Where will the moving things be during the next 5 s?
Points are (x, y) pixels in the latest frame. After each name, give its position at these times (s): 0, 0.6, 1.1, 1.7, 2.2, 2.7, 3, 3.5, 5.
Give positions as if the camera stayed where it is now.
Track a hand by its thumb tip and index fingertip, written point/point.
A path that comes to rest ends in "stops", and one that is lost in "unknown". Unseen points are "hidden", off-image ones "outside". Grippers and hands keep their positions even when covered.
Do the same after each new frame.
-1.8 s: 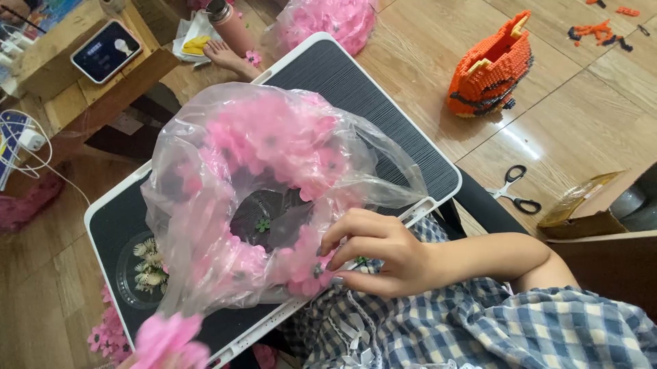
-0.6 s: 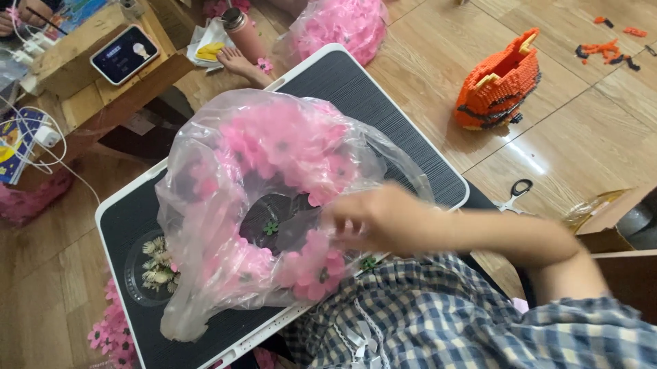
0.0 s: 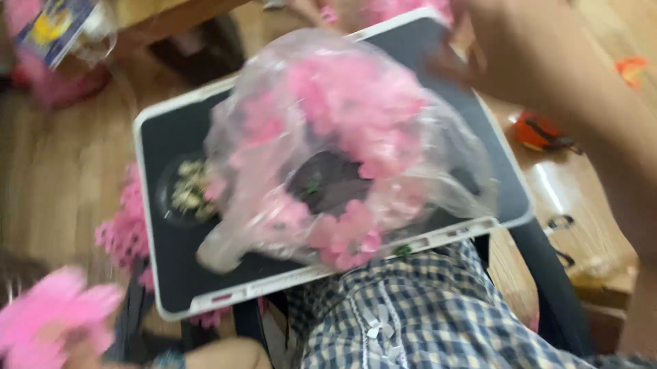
pink artificial flower bunch: (56, 316) (251, 239) hidden hidden hidden hidden hidden hidden hidden
left hand: (134, 343)/(74, 315) (242, 269)/(215, 235) unknown
right hand: (469, 128)/(456, 68) (502, 307)/(465, 279) (454, 330)/(405, 268) (457, 314)/(407, 262) (478, 297)/(435, 244) (470, 294)/(429, 241) (463, 292)/(422, 239) (455, 291)/(417, 237) (449, 287)/(411, 231)

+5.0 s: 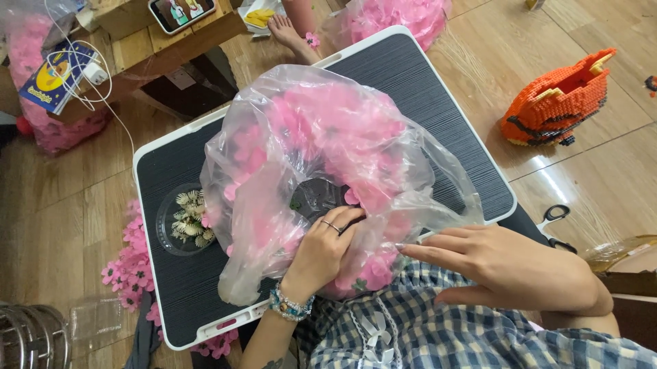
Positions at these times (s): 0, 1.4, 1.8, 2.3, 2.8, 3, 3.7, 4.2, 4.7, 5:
pink artificial flower: hidden (348, 221) (348, 224) (349, 221) (352, 236) stops
left hand: (354, 241)/(363, 223) (329, 226)/(326, 227) (343, 240)/(320, 222) (348, 237)/(346, 224) (348, 238)/(341, 230) (350, 236)/(348, 229) (351, 238)/(356, 226) (344, 236)/(354, 226) (345, 232)/(353, 219) (348, 230)/(353, 222)
right hand: (440, 301)/(401, 245) (369, 231)/(362, 194) (362, 228)/(362, 225) (359, 233)/(369, 231) (357, 237)/(358, 223) (356, 246)/(358, 224) (355, 246)/(366, 237) (353, 241)/(366, 237) (351, 231)/(360, 230) (356, 231)/(360, 226)

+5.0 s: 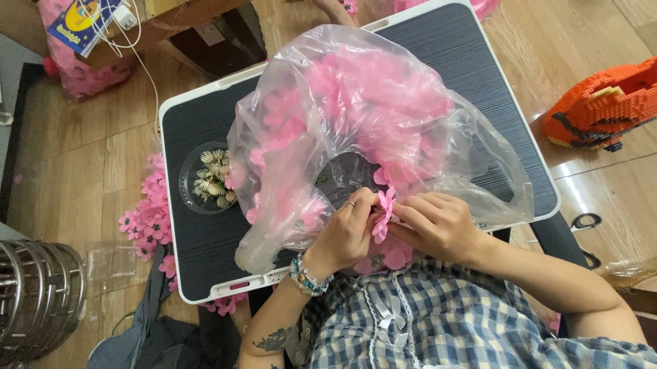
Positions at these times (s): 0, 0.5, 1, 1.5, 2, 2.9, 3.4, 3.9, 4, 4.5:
left hand: (379, 211)/(385, 203) (386, 215)/(385, 209) stops
right hand: (387, 213)/(392, 209) (385, 218)/(395, 215) (381, 222)/(395, 222) (383, 222)/(393, 220) (383, 224)/(390, 219) (392, 217)/(404, 216) (391, 219)/(400, 216) stops

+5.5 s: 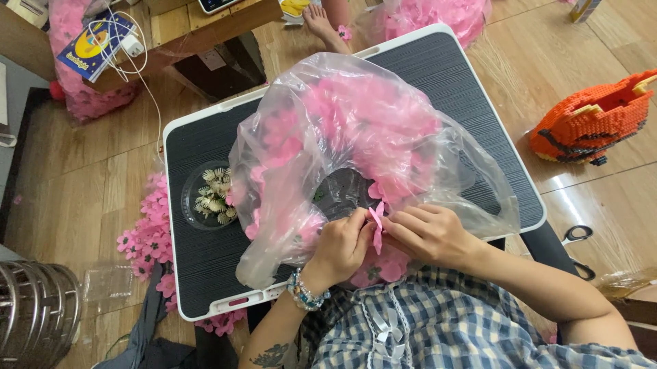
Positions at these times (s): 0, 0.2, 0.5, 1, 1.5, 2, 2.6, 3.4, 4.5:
right hand: (382, 229)/(385, 223) (380, 226)/(381, 217) (384, 234)/(390, 214) (382, 232)/(382, 218) (382, 227)/(377, 222) (386, 230)/(390, 221) (385, 239)/(386, 235) (382, 238)/(383, 235) (388, 243)/(392, 242)

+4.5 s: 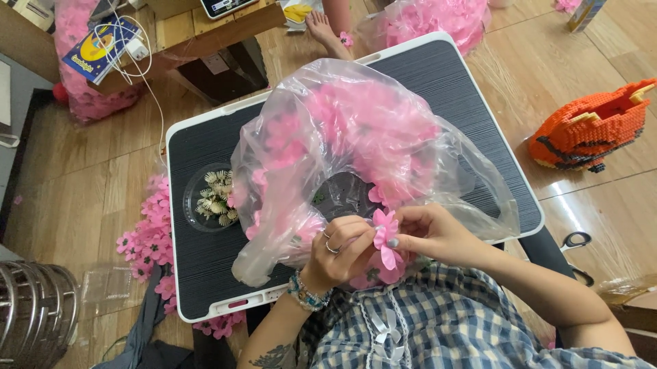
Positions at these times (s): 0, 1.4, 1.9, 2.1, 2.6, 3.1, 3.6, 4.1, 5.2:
pink artificial flower: (385, 235) (381, 236) (382, 235) (383, 233) (384, 235) (382, 234) (381, 232) (372, 227) (382, 241)
left hand: (380, 236)/(380, 229) (379, 238)/(375, 233) (379, 238)/(376, 234) (378, 237)/(379, 229) (380, 239)/(379, 229) (377, 236)/(378, 228) (380, 237)/(376, 228) (372, 229)/(364, 224) (375, 246)/(375, 237)
right hand: (389, 243)/(392, 243) (389, 244)/(389, 244) (387, 245)/(389, 242) (386, 242)/(389, 244) (383, 247)/(390, 246) (385, 244)/(390, 238) (389, 237)/(385, 225) (437, 213)/(499, 139) (387, 247)/(391, 239)

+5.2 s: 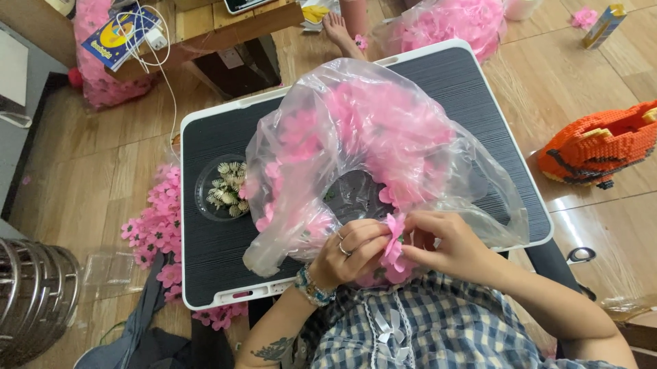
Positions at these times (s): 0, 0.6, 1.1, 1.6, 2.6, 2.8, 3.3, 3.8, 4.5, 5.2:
pink artificial flower: (394, 239) (391, 235) (387, 227) (383, 220) (394, 236) (394, 233) (387, 226) (392, 225) (391, 229) (385, 228)
left hand: (388, 243)/(389, 235) (391, 245)/(388, 228) (385, 229)/(386, 217) (383, 227)/(383, 215) (384, 235)/(387, 234) (385, 231)/(389, 230) (382, 228)/(382, 221) (388, 226)/(386, 217) (388, 228)/(388, 224) (388, 233)/(380, 223)
right hand: (399, 246)/(403, 238) (393, 241)/(399, 234) (402, 229)/(397, 219) (400, 224)/(389, 212) (398, 241)/(396, 233) (396, 244)/(399, 232) (396, 227)/(395, 226) (404, 224)/(398, 212) (401, 234)/(396, 217) (399, 227)/(387, 223)

